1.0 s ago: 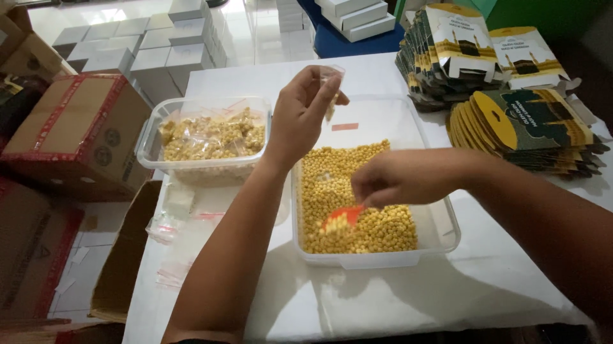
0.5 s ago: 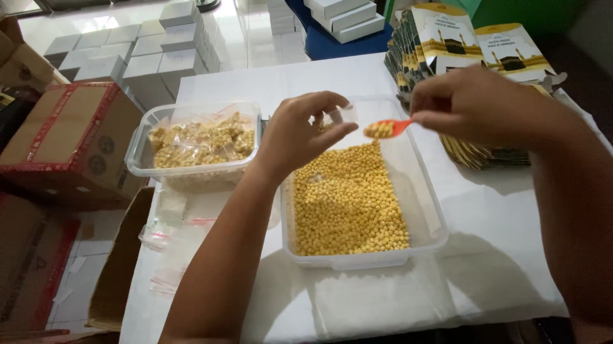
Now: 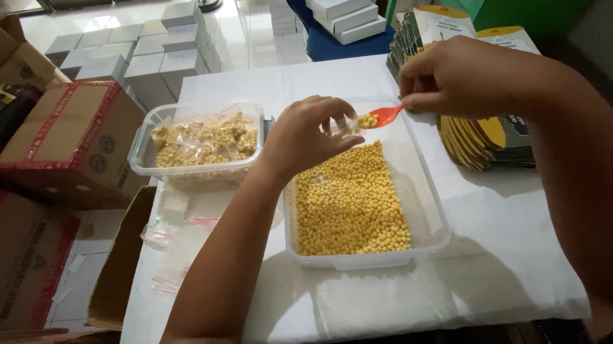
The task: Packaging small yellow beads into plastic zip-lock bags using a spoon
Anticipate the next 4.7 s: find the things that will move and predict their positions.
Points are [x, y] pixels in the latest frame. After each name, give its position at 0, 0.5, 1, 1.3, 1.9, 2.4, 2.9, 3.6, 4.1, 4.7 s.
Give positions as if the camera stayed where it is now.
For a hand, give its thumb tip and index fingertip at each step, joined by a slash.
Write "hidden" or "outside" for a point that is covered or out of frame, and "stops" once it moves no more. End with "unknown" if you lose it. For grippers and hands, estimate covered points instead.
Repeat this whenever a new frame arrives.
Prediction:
orange plastic spoon: [396, 111] [394, 111] [387, 113] [401, 94] [337, 238] [385, 155] [385, 99] [354, 206] stops
small clear zip-lock bag of yellow beads: [343, 127] [342, 129] [344, 132] [340, 121] [321, 95] [327, 116] [337, 121] [326, 106] [340, 116] [343, 107]
left hand: [359, 143]/[351, 123] [360, 143]/[353, 123] [361, 144]/[353, 126] [351, 115]/[343, 130] [328, 85]/[330, 80] [353, 123]/[339, 112] [358, 133]/[346, 112] [356, 128]/[340, 93] [349, 102]/[332, 88] [333, 95]/[331, 100]
right hand: [408, 107]/[419, 112] [407, 107]/[417, 113] [407, 101]/[420, 112] [425, 92]/[445, 106] [346, 226]/[355, 228] [401, 153]/[403, 158] [399, 90]/[412, 98] [362, 147]/[360, 136] [342, 97]/[344, 104] [347, 90]/[349, 96]

